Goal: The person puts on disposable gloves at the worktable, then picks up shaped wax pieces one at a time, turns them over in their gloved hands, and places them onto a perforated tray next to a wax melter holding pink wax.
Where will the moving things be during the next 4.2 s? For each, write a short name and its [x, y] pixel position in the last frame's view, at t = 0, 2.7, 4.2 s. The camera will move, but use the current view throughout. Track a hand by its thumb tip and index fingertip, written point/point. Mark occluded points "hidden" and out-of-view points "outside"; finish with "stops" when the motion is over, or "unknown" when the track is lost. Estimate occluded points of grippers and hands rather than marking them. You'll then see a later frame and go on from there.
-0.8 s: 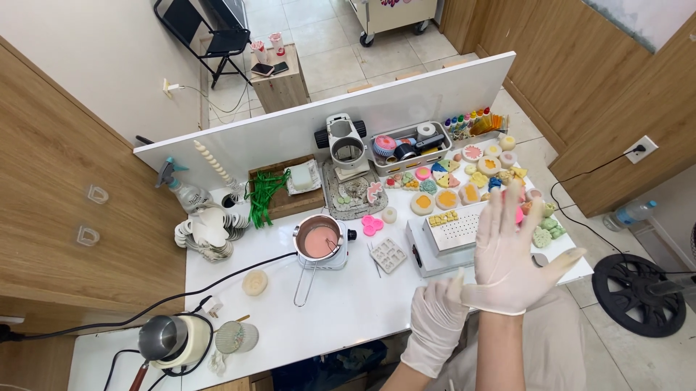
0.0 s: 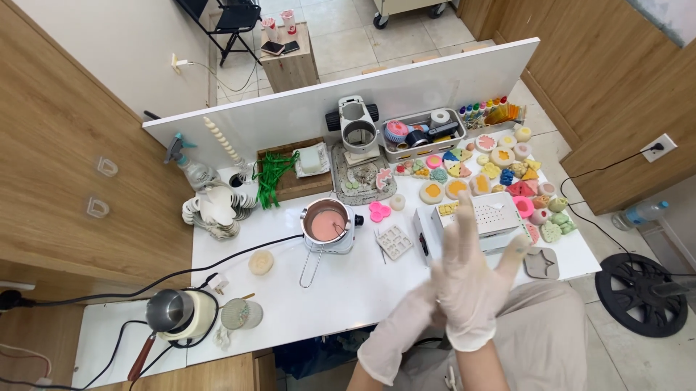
right hand: [536, 243]/[472, 198] [558, 336]/[491, 264] [506, 262]/[525, 218]

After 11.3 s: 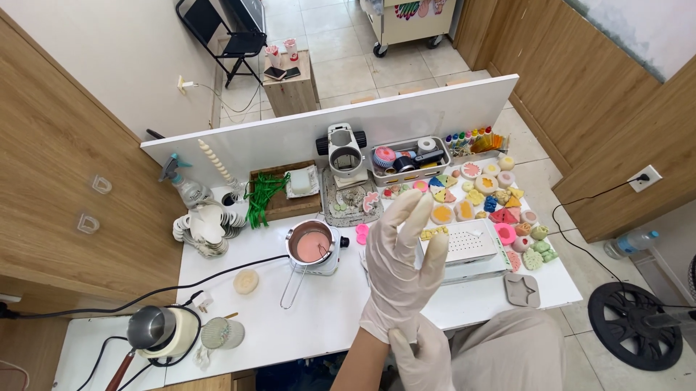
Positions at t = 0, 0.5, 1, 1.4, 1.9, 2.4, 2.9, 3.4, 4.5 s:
left hand: [446, 233]/[427, 202] [320, 222]/[326, 195] [307, 241]/[344, 197] [327, 244]/[370, 203] [232, 271]/[257, 243] [283, 275]/[270, 263] [280, 268]/[268, 258] [282, 261]/[269, 247] [286, 263]/[275, 248]

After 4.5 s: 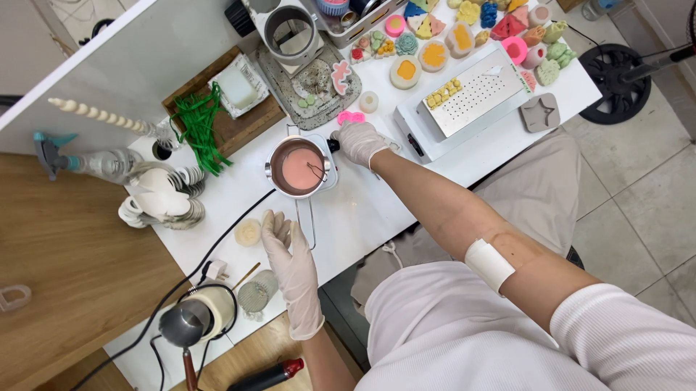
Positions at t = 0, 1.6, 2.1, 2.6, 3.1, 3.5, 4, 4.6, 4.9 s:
white multi-cavity silicone mold: [383, 149] [383, 149] [383, 149] [383, 149] [370, 150] [384, 166] [516, 156] [578, 92] [582, 87]
left hand: [295, 226]/[270, 212] [631, 186]/[663, 147] [381, 269]/[357, 259] [401, 251]/[376, 234] [387, 278]/[362, 267] [392, 273]/[365, 253] [422, 255]/[394, 239] [421, 261]/[392, 248] [417, 261]/[386, 249]
right hand: [346, 142]/[336, 138] [540, 129]/[565, 101] [521, 130]/[521, 111] [492, 135]/[489, 125] [373, 160]/[372, 127] [391, 186]/[389, 139] [538, 175]/[529, 149] [565, 107]/[608, 68] [584, 95]/[617, 72]

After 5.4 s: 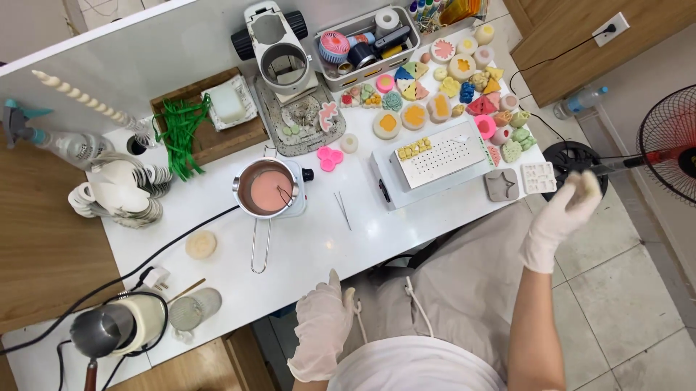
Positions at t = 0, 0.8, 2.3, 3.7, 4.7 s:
red triangular wax piece: [481, 105] [481, 105] [481, 105] [467, 103] [509, 110]
left hand: [351, 291]/[329, 273] [422, 200]/[371, 140] [429, 172]/[394, 137] [427, 166]/[392, 143] [433, 166]/[394, 140]
right hand: [572, 186]/[585, 174] [451, 117]/[453, 109] [441, 125]/[446, 123] [462, 118]/[473, 103] [526, 100]/[506, 107]

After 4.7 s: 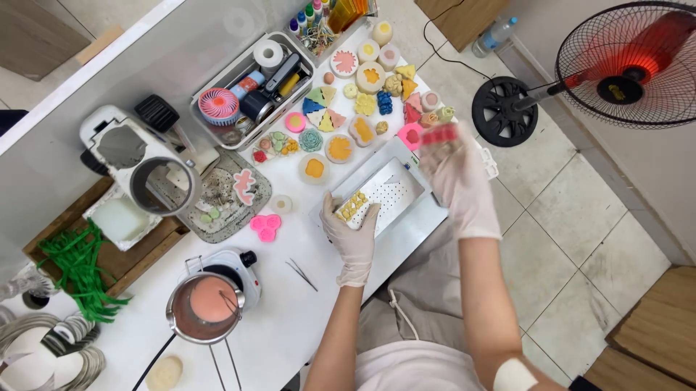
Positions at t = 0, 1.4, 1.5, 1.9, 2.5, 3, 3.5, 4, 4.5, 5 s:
red triangular wax piece: [439, 136] outside outside outside outside outside [356, 363] [357, 350] [350, 368] [343, 369]
left hand: [378, 208]/[327, 194] outside/[341, 361] [319, 372]/[330, 349] [329, 350]/[341, 340] [332, 336]/[350, 332] [289, 350]/[331, 307] [302, 364]/[340, 309] [319, 345]/[357, 310] [327, 363]/[346, 311] [350, 387]/[330, 331]
right hand: [454, 122]/[436, 128] outside outside outside outside outside/[365, 322] [353, 369]/[346, 343] [350, 366]/[346, 341] [359, 366]/[344, 331] [363, 370]/[352, 347]

